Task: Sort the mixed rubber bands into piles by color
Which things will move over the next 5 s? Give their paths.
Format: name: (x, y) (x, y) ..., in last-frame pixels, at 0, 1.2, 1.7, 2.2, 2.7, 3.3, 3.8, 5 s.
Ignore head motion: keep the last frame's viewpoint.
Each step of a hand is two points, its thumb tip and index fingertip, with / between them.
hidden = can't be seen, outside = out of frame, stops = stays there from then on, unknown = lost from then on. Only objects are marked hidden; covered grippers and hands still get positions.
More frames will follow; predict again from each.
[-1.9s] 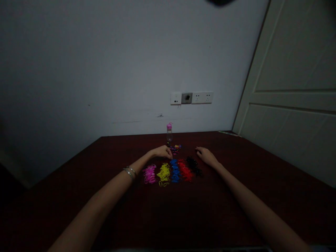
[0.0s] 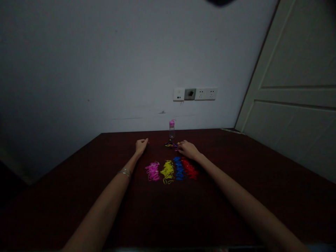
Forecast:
red rubber band: hidden hidden hidden hidden (164, 145) (163, 144) (184, 150) hidden
left hand: (148, 139)/(149, 144) (151, 140)/(151, 144) (164, 146)/(164, 146) (163, 145)/(163, 145) (164, 144)/(164, 144) (162, 141)/(163, 142) (183, 150)/(183, 150) (148, 137)/(148, 138)
right hand: (179, 150)/(178, 151) (200, 150)/(199, 147) stops

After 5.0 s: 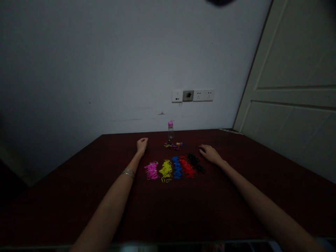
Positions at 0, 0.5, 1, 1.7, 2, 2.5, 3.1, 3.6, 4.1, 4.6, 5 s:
pink rubber band: hidden hidden hidden (179, 147) (180, 147) (178, 146) (162, 153) hidden hidden hidden hidden
left hand: (147, 138)/(148, 139) (148, 138)/(148, 139) (148, 139)/(149, 139) (148, 139)/(150, 139) (148, 139)/(149, 139) (149, 139)/(150, 139) (148, 140)/(149, 139) (148, 141)/(149, 139) (148, 141)/(149, 140) (162, 142)/(162, 141) (172, 148)/(171, 147)
right hand: (200, 150)/(199, 147) (188, 147)/(186, 146) (179, 149)/(179, 149) (179, 149)/(181, 149) (180, 148)/(181, 148) (180, 147)/(180, 147) (164, 153)/(164, 153) (163, 156)/(162, 155) (196, 147)/(194, 146) stops

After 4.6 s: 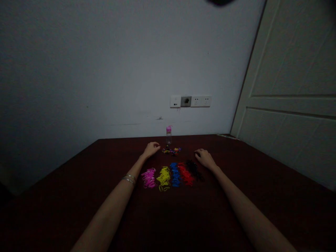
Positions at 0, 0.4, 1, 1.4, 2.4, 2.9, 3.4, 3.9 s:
yellow rubber band: hidden hidden hidden (170, 149) (171, 152) (166, 164) hidden hidden
left hand: (160, 147)/(160, 147) (171, 153)/(169, 152) (170, 152)/(169, 152) (170, 149)/(170, 150) (170, 151)/(171, 152) (166, 163)/(166, 164) (150, 145)/(151, 150) (150, 146)/(151, 150)
right hand: (196, 154)/(194, 153) (196, 154)/(194, 153) (196, 154)/(194, 153) (196, 154)/(194, 153) (196, 154)/(194, 153) (197, 154)/(195, 152) (196, 154)/(195, 152) (185, 154)/(184, 154)

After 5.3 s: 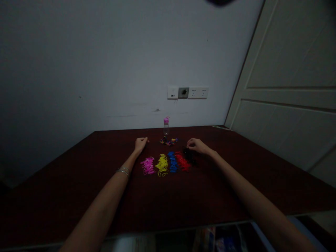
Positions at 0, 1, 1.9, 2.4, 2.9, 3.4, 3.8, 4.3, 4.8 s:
yellow rubber band: hidden (159, 142) (160, 142) (158, 142) (159, 145) (161, 154) stops
left hand: (147, 138)/(148, 142) (157, 144)/(159, 142) (158, 143)/(160, 143) (156, 142)/(157, 143) (157, 145)/(157, 146) (160, 154)/(158, 152) (151, 136)/(149, 141) (143, 136)/(144, 142) (144, 137)/(145, 143)
right hand: (188, 147)/(187, 149) (193, 146)/(191, 144) (193, 146)/(191, 144) (193, 146)/(191, 144) (193, 146)/(191, 144) (194, 146)/(191, 144) (194, 146)/(191, 144) (192, 145)/(189, 142) (176, 142)/(175, 139)

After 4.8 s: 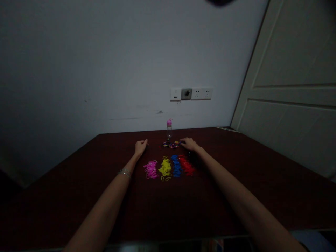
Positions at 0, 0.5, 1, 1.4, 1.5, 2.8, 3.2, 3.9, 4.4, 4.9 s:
red rubber band: hidden hidden hidden hidden hidden hidden (158, 145) (161, 146) (180, 153) hidden
left hand: (147, 140)/(148, 145) (147, 140)/(148, 146) (147, 140)/(148, 145) (147, 140)/(148, 145) (147, 140)/(148, 145) (149, 142)/(149, 145) (156, 146)/(157, 144) (160, 147)/(161, 148) (179, 153)/(181, 154) (157, 137)/(157, 141)
right hand: (180, 144)/(179, 141) (182, 143)/(182, 143) (183, 142)/(183, 142) (180, 143)/(181, 143) (178, 144)/(178, 144) (196, 148)/(195, 146) (198, 149)/(197, 146) stops

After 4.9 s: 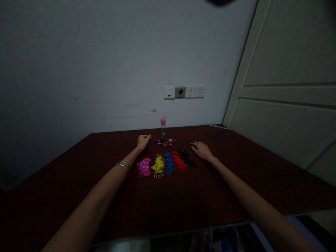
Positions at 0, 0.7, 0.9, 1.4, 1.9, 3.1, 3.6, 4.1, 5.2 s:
pink rubber band: hidden hidden hidden (176, 141) (176, 141) (162, 142) (148, 159) hidden hidden
left hand: (151, 135)/(152, 139) (146, 138)/(148, 142) (146, 138)/(148, 142) (146, 139)/(148, 143) (146, 139)/(148, 143) (146, 138)/(148, 143) (149, 140)/(149, 144) (152, 142)/(152, 143) (155, 143)/(156, 144)
right hand: (192, 147)/(191, 144) (183, 142)/(182, 140) (178, 141)/(177, 139) (178, 140)/(177, 140) (177, 140)/(175, 139) (162, 142)/(162, 144) (151, 162)/(148, 161) (183, 148)/(182, 145) (187, 146)/(187, 146)

